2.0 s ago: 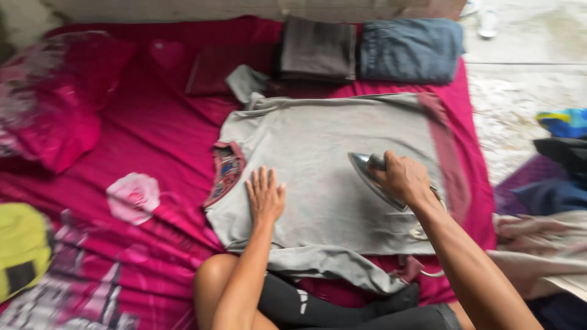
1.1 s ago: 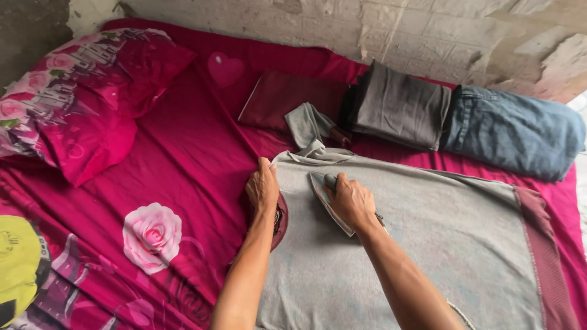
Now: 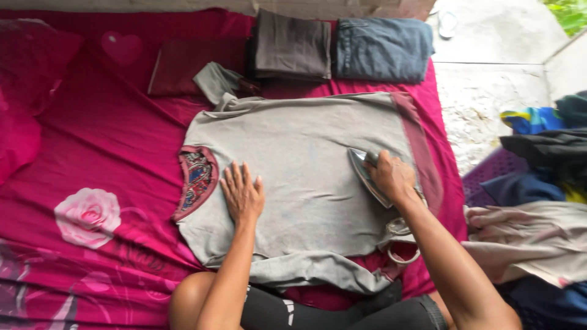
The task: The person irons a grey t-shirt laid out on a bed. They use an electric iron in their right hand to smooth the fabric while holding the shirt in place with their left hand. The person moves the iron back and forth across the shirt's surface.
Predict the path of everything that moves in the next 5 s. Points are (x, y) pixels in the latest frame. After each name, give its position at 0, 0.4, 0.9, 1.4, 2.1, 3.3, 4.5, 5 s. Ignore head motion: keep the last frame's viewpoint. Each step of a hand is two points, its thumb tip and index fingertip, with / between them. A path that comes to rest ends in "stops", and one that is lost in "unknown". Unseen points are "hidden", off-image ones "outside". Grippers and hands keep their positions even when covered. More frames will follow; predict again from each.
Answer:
electric iron: (374, 177) (343, 185) (392, 185) (382, 167) (408, 179) (363, 198) (399, 182) (401, 183)
left hand: (259, 179)/(244, 165) (291, 196)/(276, 180) (290, 200)/(277, 183) (313, 180)/(302, 163) (309, 196)/(298, 177) (282, 207)/(272, 190) (333, 210)/(326, 189) (325, 194)/(315, 181)
right hand: (365, 164)/(383, 165) (336, 185)/(345, 178) (384, 173)/(402, 173) (375, 151)/(389, 154) (401, 168)/(419, 167) (356, 203)/(373, 195) (387, 170)/(408, 175) (389, 170)/(409, 177)

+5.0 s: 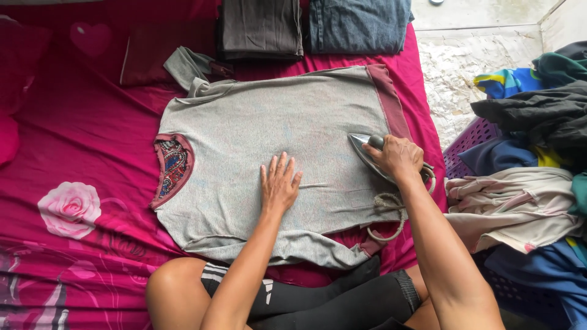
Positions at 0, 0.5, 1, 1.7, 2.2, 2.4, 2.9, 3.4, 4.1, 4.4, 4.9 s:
electric iron: (376, 156) (374, 156) (376, 156) (374, 156) (376, 157) (375, 158) (288, 186) (326, 177) (294, 190) (343, 157) (327, 156)
left hand: (301, 172)/(292, 160) (320, 171)/(309, 154) (321, 172)/(315, 162) (317, 164)/(313, 165) (333, 204)/(307, 174) (329, 213)/(314, 188) (260, 188)/(248, 171) (260, 188)/(248, 171) (253, 194)/(242, 176) stops
right hand: (362, 143)/(385, 149) (362, 148)/(384, 151) (362, 146)/(385, 152) (361, 146)/(384, 151) (362, 148)/(385, 152) (363, 148)/(384, 150) (275, 188)/(293, 180) (318, 183)/(336, 171) (286, 198)/(299, 184) (330, 160)/(346, 151) (317, 161)/(333, 154)

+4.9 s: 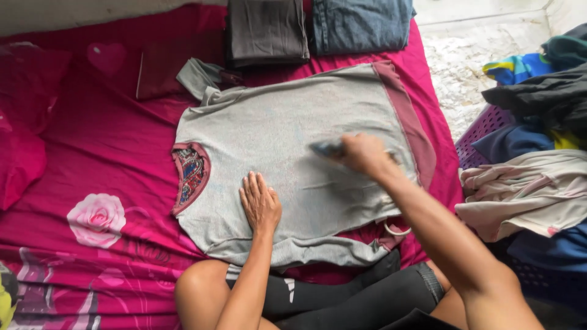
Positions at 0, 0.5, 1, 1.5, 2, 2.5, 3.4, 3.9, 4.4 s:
electric iron: (341, 153) (365, 141) (353, 149) (346, 148) (385, 142) (311, 162) (340, 149) (349, 146) (385, 147)
right hand: (332, 159)/(347, 151) (362, 127)/(373, 130) (342, 126)/(358, 135) (336, 127)/(350, 136) (376, 119)/(389, 125) (296, 147)/(313, 151) (328, 125)/(339, 136) (346, 126)/(352, 131) (387, 124)/(397, 132)

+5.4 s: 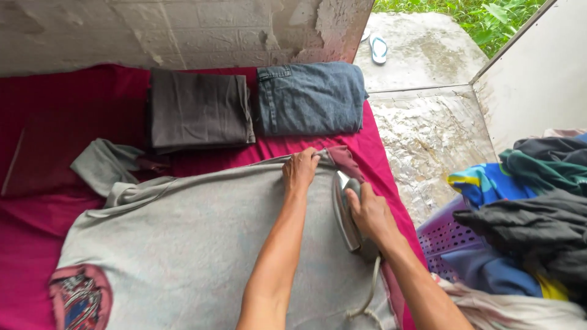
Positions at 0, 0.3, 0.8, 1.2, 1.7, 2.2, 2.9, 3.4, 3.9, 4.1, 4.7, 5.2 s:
electric iron: (349, 212) (338, 193) (349, 220) (365, 264) (280, 264) (270, 264) (246, 313) (269, 311) (235, 293) (204, 303) outside outside
grey shirt with maroon trim: (225, 261) (227, 252) (241, 283) (241, 283) (241, 283) (241, 283) (241, 283) (241, 283) (241, 283) (243, 296) (239, 296) (236, 299)
left hand: (318, 158)/(318, 154) (313, 143)/(317, 139) (310, 176)/(312, 157) (270, 246)/(264, 224) (225, 319)/(205, 297) outside/(197, 311) outside/(193, 311) outside/(194, 311) (185, 325)/(159, 307) outside outside outside
right hand: (350, 191)/(359, 198) (335, 171)/(346, 179) (348, 197)/(359, 205) (364, 245)/(376, 251) (276, 241)/(292, 242) (266, 241)/(282, 243) (237, 295)/(255, 292) (259, 293)/(277, 291) (222, 275)/(242, 271) (188, 286)/(211, 280) outside/(160, 327) outside

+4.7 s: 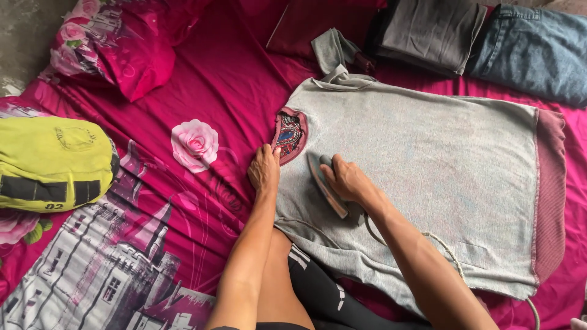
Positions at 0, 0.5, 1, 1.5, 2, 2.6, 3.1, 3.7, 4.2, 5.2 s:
electric iron: (328, 184) (328, 189) (323, 190) (326, 200) (371, 184) (440, 193) (522, 209) (524, 224) (525, 233) (416, 192)
left hand: (280, 149)/(270, 153) (280, 150)/(270, 155) (279, 150)/(270, 156) (278, 149)/(269, 154) (312, 162)/(302, 143) (387, 175)/(380, 154) (386, 178)/(380, 158) (387, 179)/(381, 159) (383, 183)/(377, 161) (359, 183)/(350, 163)
right hand: (322, 167)/(336, 171) (322, 174)/(334, 177) (316, 179)/(329, 177) (324, 197)/(333, 186) (369, 174)/(381, 169) (441, 184)/(455, 183) (529, 194)/(547, 203) (532, 210)/(546, 216) (536, 218)/(553, 223) (415, 176)/(427, 184)

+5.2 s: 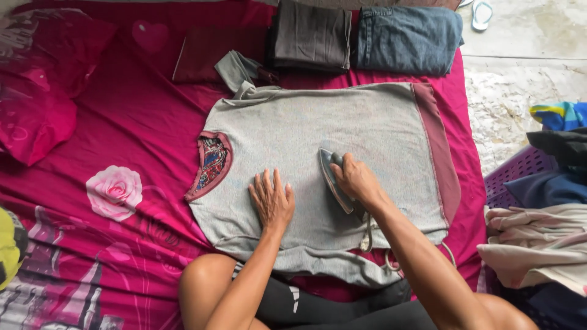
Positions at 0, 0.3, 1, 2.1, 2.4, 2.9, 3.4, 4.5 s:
electric iron: (338, 181) (334, 152) (406, 150) (418, 170) (383, 163) (344, 146) (408, 166) (378, 173)
left hand: (288, 187)/(276, 170) (296, 155)/(285, 142) (296, 155)/(286, 142) (302, 147)/(291, 132) (277, 159)/(262, 146) (277, 160)/(263, 147) (276, 159)/(264, 144) (301, 173)/(289, 156)
right hand: (332, 167)/(345, 171) (329, 138)/(341, 142) (403, 133)/(416, 140) (417, 154)/(428, 160) (381, 149)/(394, 152) (339, 131)/(350, 134) (409, 149)/(423, 155) (376, 165)/(391, 164)

